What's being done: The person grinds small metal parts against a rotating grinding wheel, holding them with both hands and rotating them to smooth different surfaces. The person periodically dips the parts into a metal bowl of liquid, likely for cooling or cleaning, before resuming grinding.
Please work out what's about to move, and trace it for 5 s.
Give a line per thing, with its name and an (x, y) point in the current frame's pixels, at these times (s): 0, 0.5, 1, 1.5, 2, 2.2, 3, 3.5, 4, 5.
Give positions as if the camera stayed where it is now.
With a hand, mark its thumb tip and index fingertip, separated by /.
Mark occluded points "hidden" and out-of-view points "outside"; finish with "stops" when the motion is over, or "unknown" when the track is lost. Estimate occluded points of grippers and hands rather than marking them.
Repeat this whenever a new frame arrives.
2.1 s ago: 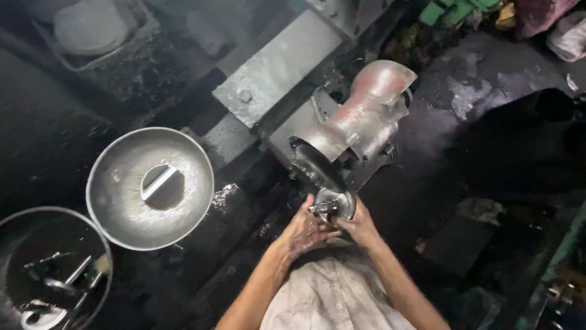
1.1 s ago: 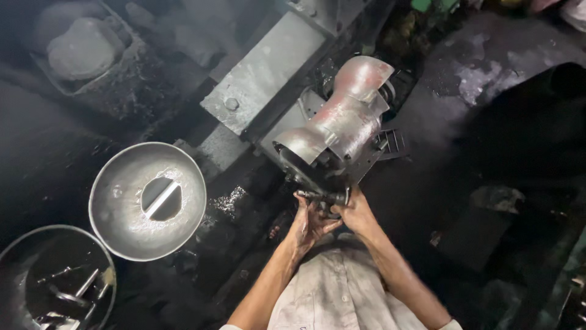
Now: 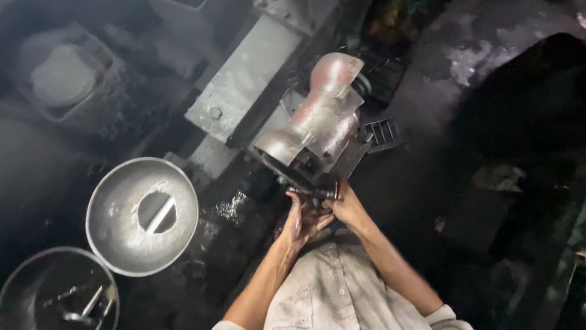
steel crankshaft half (disc with shaft): (324, 193) (352, 210) (312, 193) (307, 192) (313, 193) (318, 193) (346, 199) (330, 206) (299, 195) (325, 192)
left hand: (288, 195)/(326, 196) (314, 210)/(348, 198) (275, 196)/(303, 184) (270, 199)/(300, 184) (275, 200)/(305, 180) (281, 200)/(311, 181) (310, 199)/(339, 189) (291, 210)/(327, 201) (259, 200)/(300, 185) (288, 196)/(322, 184)
right hand: (329, 204)/(330, 182) (353, 229)/(376, 201) (316, 204)/(318, 190) (313, 203)/(313, 178) (318, 202)/(317, 176) (323, 202)/(322, 176) (347, 211)/(352, 186) (326, 221)/(328, 203) (304, 201)/(301, 186) (324, 206)/(327, 184)

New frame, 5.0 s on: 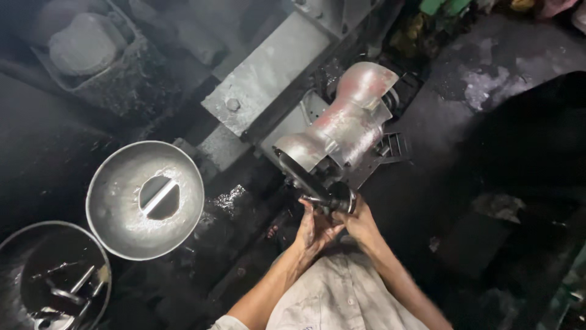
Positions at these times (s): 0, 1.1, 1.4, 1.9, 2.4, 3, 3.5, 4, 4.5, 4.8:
steel crankshaft half (disc with shaft): (338, 201) (317, 202) (311, 199) (322, 200) (330, 201) (372, 226) (320, 208) (319, 200) (326, 203) (340, 208)
left hand: (301, 200)/(335, 192) (275, 203)/(313, 193) (269, 201)/(309, 189) (282, 197)/(322, 189) (292, 196)/(325, 186) (329, 225)/(367, 212) (282, 208)/(321, 201) (282, 206)/(312, 191) (289, 204)/(326, 193) (310, 220)/(346, 206)
right hand: (335, 215)/(339, 193) (318, 208)/(317, 202) (313, 208)/(313, 206) (320, 208)/(326, 192) (327, 214)/(332, 198) (373, 246)/(397, 220) (320, 218)/(319, 212) (320, 213)/(320, 202) (326, 215)/(329, 195) (342, 220)/(345, 198)

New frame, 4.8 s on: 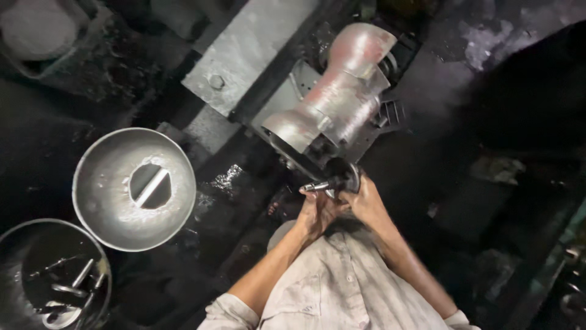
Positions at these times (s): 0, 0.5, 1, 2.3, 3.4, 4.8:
steel crankshaft half (disc with shaft): (339, 181) (336, 178) (341, 184) (311, 175) (352, 186) (323, 179)
left hand: (308, 195)/(345, 178) (296, 188)/(337, 172) (303, 181)/(343, 173) (273, 179)/(317, 165) (320, 183)/(346, 177) (288, 183)/(325, 169)
right hand: (341, 193)/(344, 170) (336, 192)/(339, 178) (340, 194)/(351, 164) (317, 183)/(313, 164) (347, 200)/(348, 183) (331, 191)/(328, 170)

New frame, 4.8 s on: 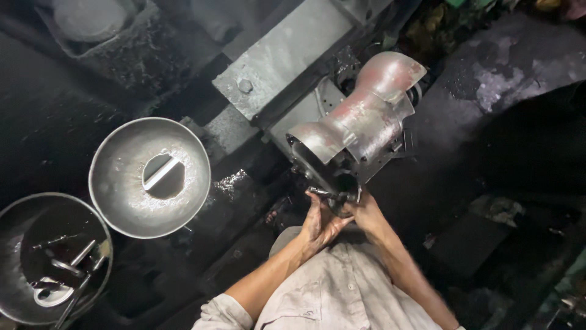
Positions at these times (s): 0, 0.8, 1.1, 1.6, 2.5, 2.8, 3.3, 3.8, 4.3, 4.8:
steel crankshaft half (disc with shaft): (341, 193) (365, 211) (334, 195) (350, 196) (346, 198) (346, 193) (385, 229) (355, 214) (349, 212) (264, 266)
left hand: (307, 192)/(344, 184) (327, 207)/(358, 201) (296, 198)/(328, 187) (316, 197)/(343, 189) (306, 201)/(342, 192) (308, 188)/(349, 185) (373, 216)/(381, 217) (351, 210)/(360, 212) (341, 210)/(351, 207) (250, 257)/(253, 250)
right hand: (346, 206)/(345, 186) (358, 231)/(373, 201) (334, 205)/(336, 197) (345, 208)/(354, 189) (342, 211)/(342, 207) (343, 205)/(343, 193) (399, 242)/(404, 210) (363, 204)/(362, 195) (358, 199)/(349, 193) (258, 264)/(251, 260)

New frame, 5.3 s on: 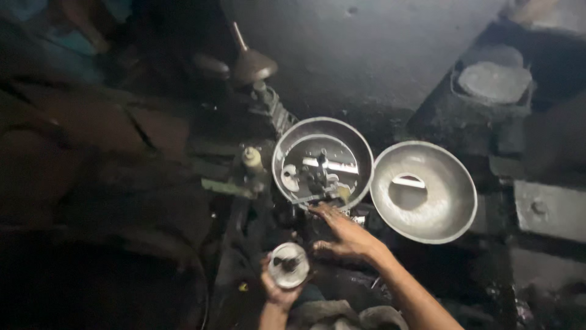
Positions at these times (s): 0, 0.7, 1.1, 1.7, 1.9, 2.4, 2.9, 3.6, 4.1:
steel crankshaft half (disc with shaft): (287, 265) (293, 184) (314, 147) (309, 153) (321, 157) (317, 166) (306, 153) (314, 160) (314, 161)
dark-handled cleaning brush: (320, 197) (371, 151) (357, 174) (378, 165) (359, 139) (357, 120) (320, 177) (371, 169) (348, 172)
left hand: (267, 252)/(294, 240) (290, 181)/(299, 170) (294, 132)/(320, 125) (291, 135)/(319, 128) (302, 136)/(330, 137) (301, 146)/(321, 148) (290, 145)/(308, 130) (289, 146)/(314, 131) (292, 152)/(311, 135)
right hand: (313, 247)/(309, 205) (357, 152)/(361, 146) (344, 177)/(335, 164) (363, 167)/(366, 154) (352, 146)/(354, 139) (344, 126)/(344, 120) (317, 187)/(315, 169) (358, 180)/(360, 164) (351, 174)/(346, 161)

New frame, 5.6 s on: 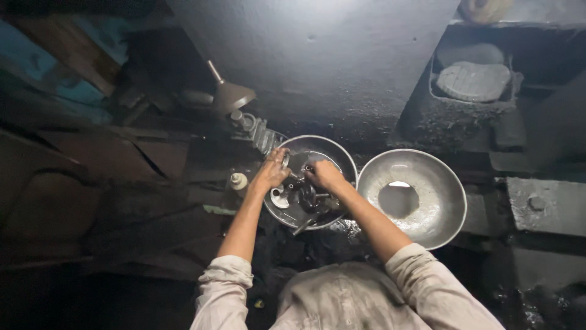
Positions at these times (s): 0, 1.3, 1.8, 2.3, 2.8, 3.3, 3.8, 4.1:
steel crankshaft half (disc with shaft): (287, 167) (314, 163) (278, 120) (281, 131) (302, 158) (238, 97) (270, 128) (252, 131)
left hand: (289, 168)/(284, 147) (313, 160)/(313, 140) (276, 130)/(278, 100) (277, 144)/(284, 110) (308, 146)/(311, 131) (245, 117)/(234, 78) (275, 143)/(271, 114) (272, 132)/(265, 117)
right hand: (303, 172)/(306, 165) (337, 169)/(330, 161) (385, 204)/(376, 201) (386, 224)/(379, 222) (390, 222)/(383, 219) (381, 219)/(372, 217) (363, 232)/(355, 231) (353, 233)/(347, 232)

